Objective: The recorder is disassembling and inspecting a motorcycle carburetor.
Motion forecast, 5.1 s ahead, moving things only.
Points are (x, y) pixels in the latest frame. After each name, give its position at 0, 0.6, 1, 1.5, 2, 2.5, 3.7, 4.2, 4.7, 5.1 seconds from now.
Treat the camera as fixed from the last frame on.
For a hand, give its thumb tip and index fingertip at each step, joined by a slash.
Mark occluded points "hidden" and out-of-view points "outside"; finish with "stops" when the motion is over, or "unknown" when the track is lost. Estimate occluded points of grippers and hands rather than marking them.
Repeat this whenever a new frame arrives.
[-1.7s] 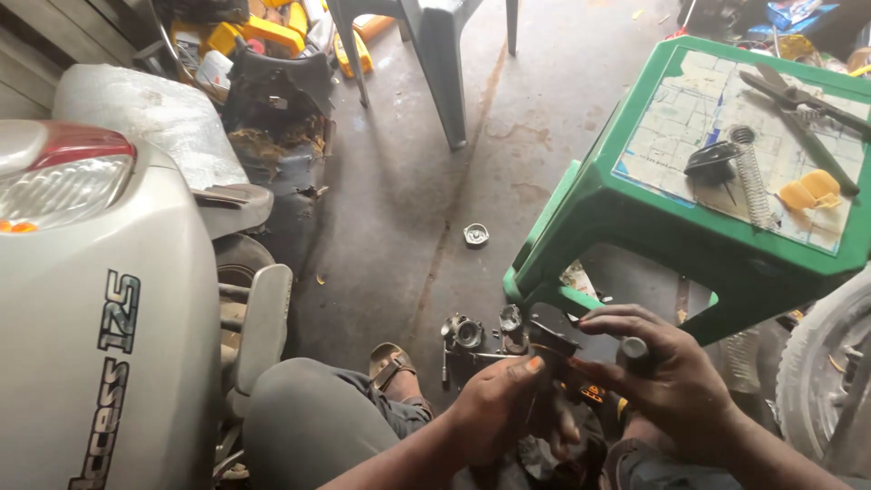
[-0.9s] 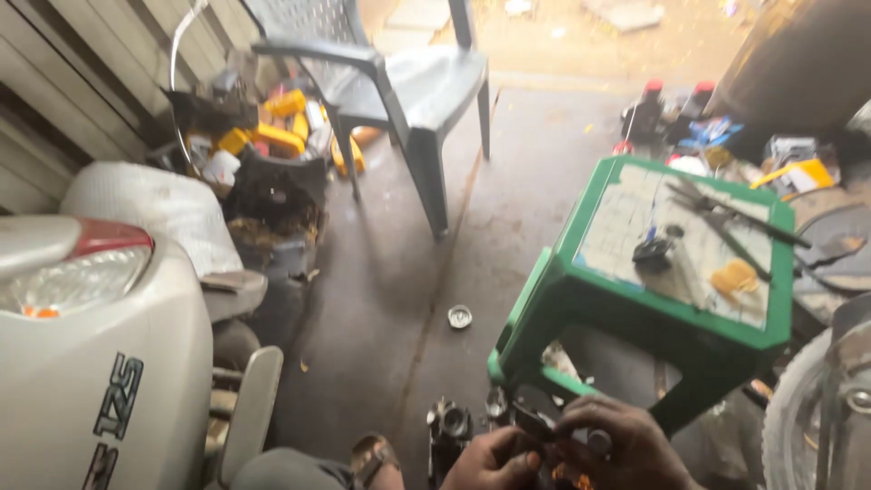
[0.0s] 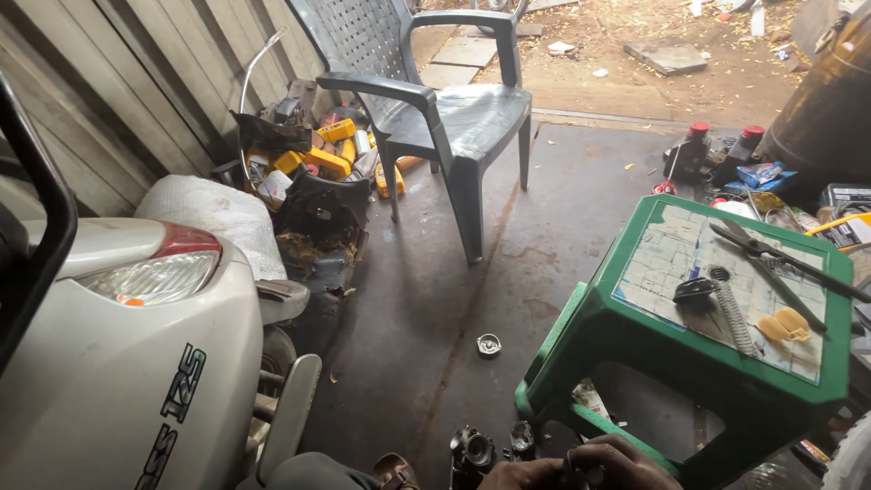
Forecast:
black carburetor diaphragm slide with needle: (572, 471) (570, 459) (574, 462) (570, 475) (568, 453) (564, 444) (578, 471) (581, 454) (576, 456) (574, 457)
gray-handled screwdriver: (595, 475) (604, 462) (616, 477) (609, 464) (603, 452) (628, 460) (622, 446) (630, 445) (624, 446) (622, 445)
left hand: (565, 487)/(576, 465) (565, 485)/(578, 458) (569, 488)/(575, 456) outside/(572, 467) (569, 477)/(567, 461) (566, 464)/(578, 468) (554, 448)/outside (568, 480)/(544, 464) (555, 465)/(542, 458) (552, 463)/(540, 459)
right hand: (597, 482)/(578, 455) (581, 479)/(580, 438) outside/(590, 451) outside/(571, 458) (578, 480)/(581, 435) (591, 467)/(602, 422) (601, 445)/(573, 435) (614, 445)/(583, 450) (608, 445)/(578, 450) (605, 446)/(577, 451)

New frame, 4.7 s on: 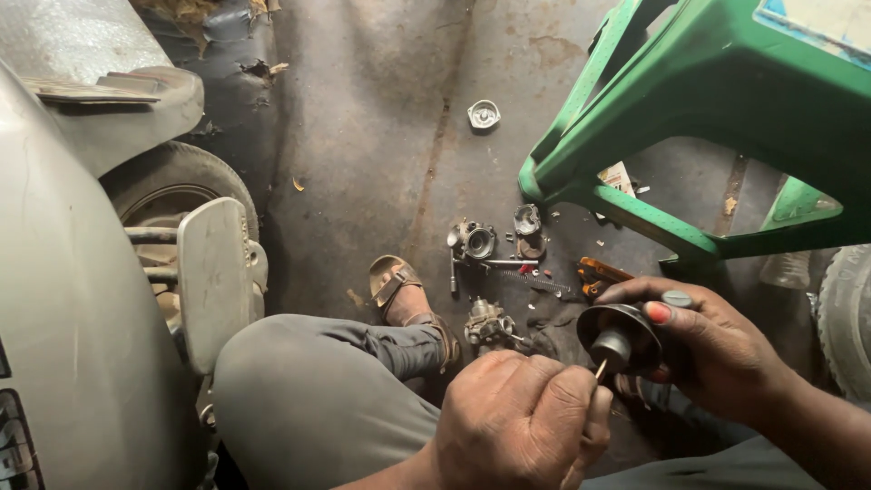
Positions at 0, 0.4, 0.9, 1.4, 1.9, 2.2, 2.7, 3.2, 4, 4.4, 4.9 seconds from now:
black carburetor diaphragm slide with needle: (618, 340) (615, 342) (617, 332) (617, 328) (617, 327) (618, 327) (619, 327) (603, 340) (568, 312) (453, 239) (411, 190)
gray-handled screwdriver: (676, 302) (673, 301) (689, 298) (697, 299) (699, 296) (699, 297) (698, 301) (692, 327) (631, 319) (857, 121) (862, 55)
left hand: (603, 389)/(582, 381) (598, 386)/(580, 383) (599, 395)/(576, 365) (580, 381)/(558, 385) (584, 382)/(558, 392) (585, 381)/(559, 391) (585, 383)/(563, 391) (604, 392)/(582, 346) (562, 342)/(571, 308) (457, 273)/(461, 238) (422, 220)/(411, 180)
right hand: (656, 307)/(605, 305) (651, 308)/(603, 305) (658, 304)/(617, 294) (659, 305)/(624, 287) (659, 304)/(623, 284) (660, 306)/(622, 285) (659, 310)/(623, 288) (641, 340)/(625, 298) (600, 357)/(588, 283) (851, 111)/(825, 86) outside

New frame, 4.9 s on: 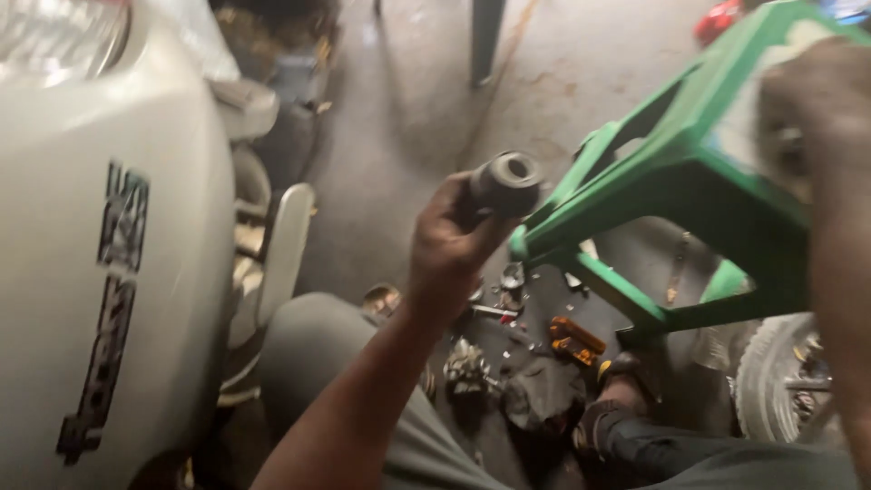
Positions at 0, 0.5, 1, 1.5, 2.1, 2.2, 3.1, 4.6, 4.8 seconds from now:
black carburetor diaphragm slide with needle: (505, 186) (574, 254) (611, 316) (639, 311) (636, 296) (636, 299) (587, 459) (613, 381) (619, 372)
gray-handled screwdriver: (789, 166) (791, 125) (791, 125) (791, 125) (791, 125) (791, 125) hidden hidden hidden
silver carburetor body: (477, 274) (477, 274) (477, 274) (477, 274) (496, 264) (513, 264) outside (485, 472) (476, 453)
left hand: (511, 208)/(503, 181) (567, 278)/(561, 245) (594, 337)/(594, 299) (457, 267)/(469, 250) (473, 286)/(488, 243) (487, 290)/(500, 245) outside (429, 416)/(491, 406) (415, 398)/(480, 392)
right hand: (758, 48)/(764, 45) (665, 297)/(669, 244) (619, 348)/(619, 290) (643, 337)/(646, 292) (639, 323)/(643, 276) (640, 328)/(641, 280) outside/(580, 407) (632, 415)/(615, 344) (633, 403)/(623, 337)

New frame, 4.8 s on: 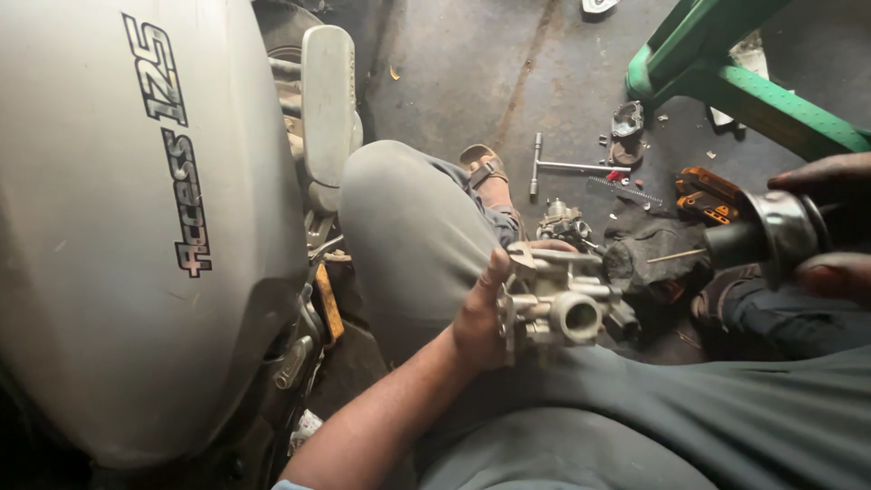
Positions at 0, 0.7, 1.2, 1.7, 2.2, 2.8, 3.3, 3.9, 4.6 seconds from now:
black carburetor diaphragm slide with needle: (772, 238) (761, 233) (758, 238) (678, 358) (621, 417) (583, 408) (584, 405) (598, 409) (595, 393)
silver carburetor body: (561, 302) (558, 289) (555, 303) (564, 418) (552, 411) (555, 410) (553, 409) (553, 415) (552, 407)
left hand: (494, 250)/(572, 251) (480, 236)/(577, 247) (482, 255)/(565, 244) (528, 435)/(586, 382) (524, 432)/(587, 375) (540, 429)/(594, 367) (541, 426)/(594, 367) (546, 433)/(598, 373) (540, 399)/(599, 358)
right hand: (791, 274)/(785, 193) (781, 271)/(771, 188) (790, 276)/(774, 190) (717, 405)/(684, 306) (653, 459)/(620, 376) (620, 453)/(582, 380) (618, 453)/(581, 374) (684, 448)/(604, 380) (632, 436)/(623, 365)

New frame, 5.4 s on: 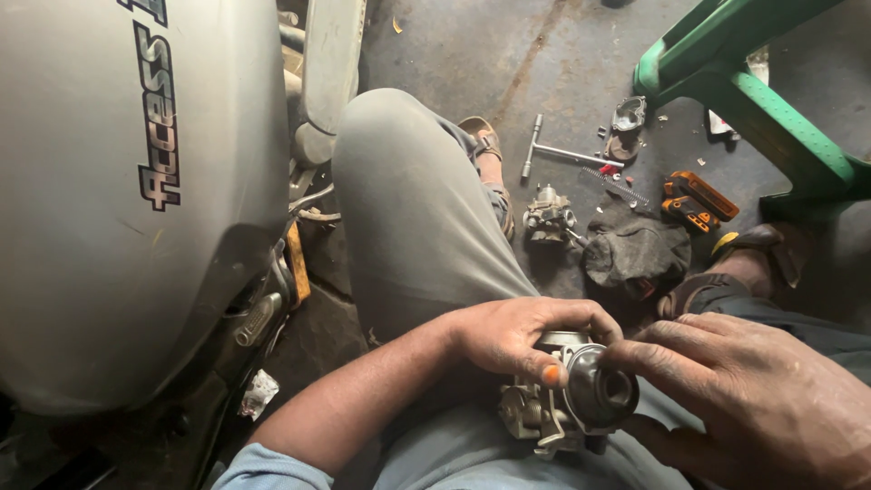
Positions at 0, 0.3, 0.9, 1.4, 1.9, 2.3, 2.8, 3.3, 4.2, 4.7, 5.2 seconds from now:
black carburetor diaphragm slide with needle: (600, 387) (600, 387) (595, 275) (697, 194) (660, 217) (648, 228) (639, 241) (633, 241) (615, 212) (602, 102) (626, 128)
silver carburetor body: (558, 395) (558, 395) (584, 309) (668, 233) (658, 238) (647, 245) (634, 249) (628, 247) (611, 222) (609, 108) (634, 139)
left hand: (557, 382)/(610, 347) (558, 383)/(609, 348) (562, 291)/(585, 256) (668, 216)/(645, 158) (614, 190)/(625, 213) (611, 196)/(656, 199) (605, 205)/(644, 204) (599, 203)/(635, 216) (564, 187)/(607, 195) (568, 84)/(607, 95) (583, 97)/(619, 109)
right hand: (647, 438)/(610, 354) (653, 441)/(608, 354) (685, 350)/(664, 250) (685, 293)/(680, 191) (686, 269)/(695, 173) (666, 271)/(676, 184) (648, 275)/(653, 197) (662, 270)/(646, 181) (638, 308)/(637, 218) (823, 170)/(859, 152) outside

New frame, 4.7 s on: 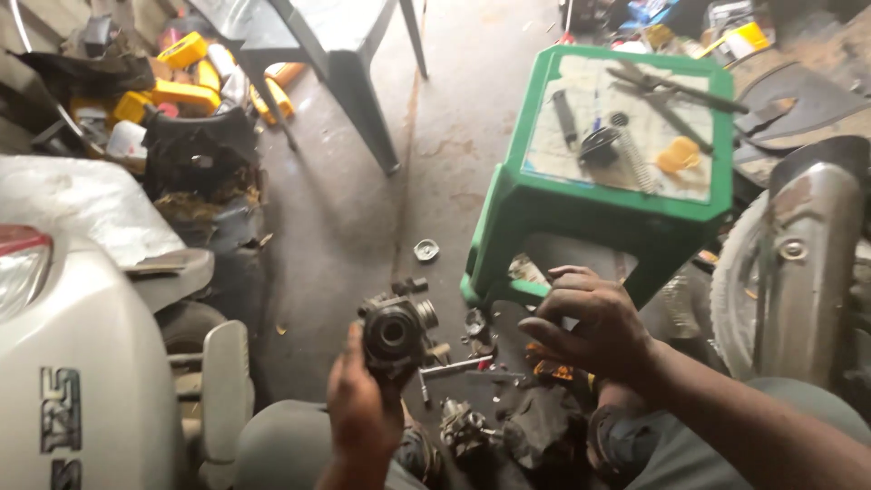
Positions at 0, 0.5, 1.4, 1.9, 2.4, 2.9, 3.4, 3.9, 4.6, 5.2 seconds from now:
black carburetor diaphragm slide with needle: (392, 332) (431, 325) (443, 321) (449, 330) (459, 335) (438, 324) (376, 329) (351, 334) (349, 325) (348, 324)
silver carburetor body: (399, 333) (440, 329) (441, 328) (448, 338) (458, 343) (440, 334) (382, 337) (361, 336) (359, 324) (358, 324)
long silver coil spring: (636, 161) (636, 161) (520, 264) (448, 329) (451, 340) (450, 302) (388, 307) (367, 319) (353, 319) (349, 328)
left hand: (363, 334)/(395, 324) (392, 319)/(421, 315) (405, 318)/(429, 320) (416, 321)/(440, 327) (427, 323)/(451, 335) (405, 318)/(434, 318) (343, 330)/(374, 319) (317, 336)/(343, 320) (312, 331)/(337, 312) (311, 329)/(338, 313)
right hand: (524, 326)/(530, 312) (652, 191)/(661, 177) (609, 251)/(612, 248) (516, 333)/(517, 305) (487, 359)/(479, 321) (518, 340)/(503, 276) (552, 284)/(553, 254) (529, 363)/(514, 329) (567, 319)/(562, 274) (566, 315)/(563, 272)

